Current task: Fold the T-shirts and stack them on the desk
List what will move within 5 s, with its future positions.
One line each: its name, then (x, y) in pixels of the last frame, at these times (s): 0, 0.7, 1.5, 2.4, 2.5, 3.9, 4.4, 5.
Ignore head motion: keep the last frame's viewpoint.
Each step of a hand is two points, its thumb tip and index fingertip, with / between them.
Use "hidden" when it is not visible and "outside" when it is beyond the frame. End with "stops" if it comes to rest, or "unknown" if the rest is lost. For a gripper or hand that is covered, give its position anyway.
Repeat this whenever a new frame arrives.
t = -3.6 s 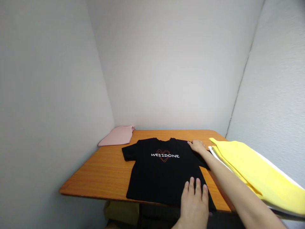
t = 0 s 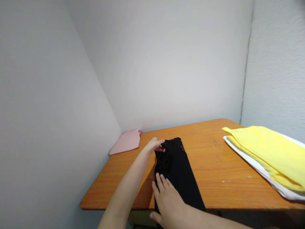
black printed T-shirt: (177, 177) (177, 181) (179, 194) (194, 180) (203, 171) hidden hidden (228, 146)
pink T-shirt: (126, 142) (126, 142) (126, 142) (126, 142) (126, 142) (126, 142) (128, 143) (168, 179)
left hand: (165, 141)/(165, 145) (166, 158)/(169, 149) outside/(172, 209) (180, 163)/(175, 157) (189, 158)/(182, 151) (148, 144)/(145, 141) (140, 146)/(137, 147) (145, 163)/(145, 164)
right hand: (150, 217)/(152, 182) outside/(163, 201) outside/(205, 226) (209, 168)/(211, 160) (219, 162)/(221, 155) unknown

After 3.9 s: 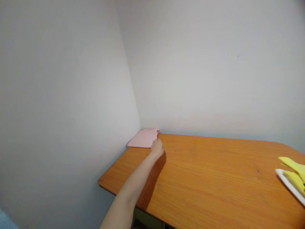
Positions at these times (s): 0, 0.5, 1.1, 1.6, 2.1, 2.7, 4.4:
pink T-shirt: (144, 139) (144, 139) (179, 191) (176, 189) (178, 200) (189, 221) (193, 173)
left hand: (165, 146)/(162, 142) (156, 147)/(154, 146) (159, 166)/(159, 166) (150, 162)/(150, 165) (157, 156)/(154, 163) (177, 174)/(175, 179) (143, 106)/(141, 104)

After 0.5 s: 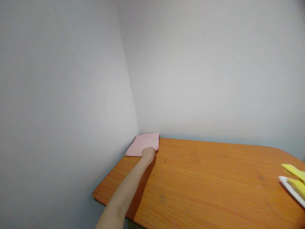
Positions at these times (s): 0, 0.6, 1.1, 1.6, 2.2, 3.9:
pink T-shirt: (144, 144) (185, 205) (184, 205) (186, 217) outside (201, 184)
left hand: (157, 153)/(154, 152) (161, 175)/(161, 175) (153, 172)/(152, 176) (159, 164)/(155, 171) (183, 186)/(181, 191) (145, 110)/(142, 108)

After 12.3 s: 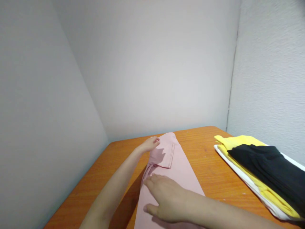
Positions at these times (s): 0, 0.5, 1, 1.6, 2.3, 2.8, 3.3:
pink T-shirt: (169, 175) (169, 189) (169, 189) (169, 189) (178, 189) (171, 176) (186, 166)
left hand: (160, 142)/(160, 142) (158, 163)/(154, 154) (152, 163)/(152, 152) outside (145, 178)/(145, 173) (155, 176)/(150, 178) (184, 151)/(180, 155)
right hand: (145, 206)/(145, 183) (161, 158)/(163, 149) (180, 190)/(174, 170) (221, 227)/(199, 222) unknown

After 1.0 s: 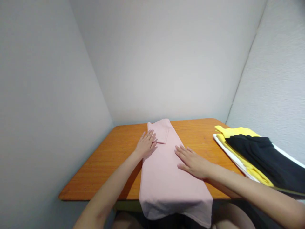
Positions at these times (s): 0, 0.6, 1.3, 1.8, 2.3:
pink T-shirt: (168, 169) (168, 169) (176, 168) (170, 158) (186, 150)
left hand: (156, 145)/(156, 136) (144, 200)/(161, 200) (151, 154)/(150, 152) (158, 155)/(154, 157) (189, 133)/(184, 138)
right hand: (179, 166)/(175, 151) (210, 192)/(193, 188) unknown

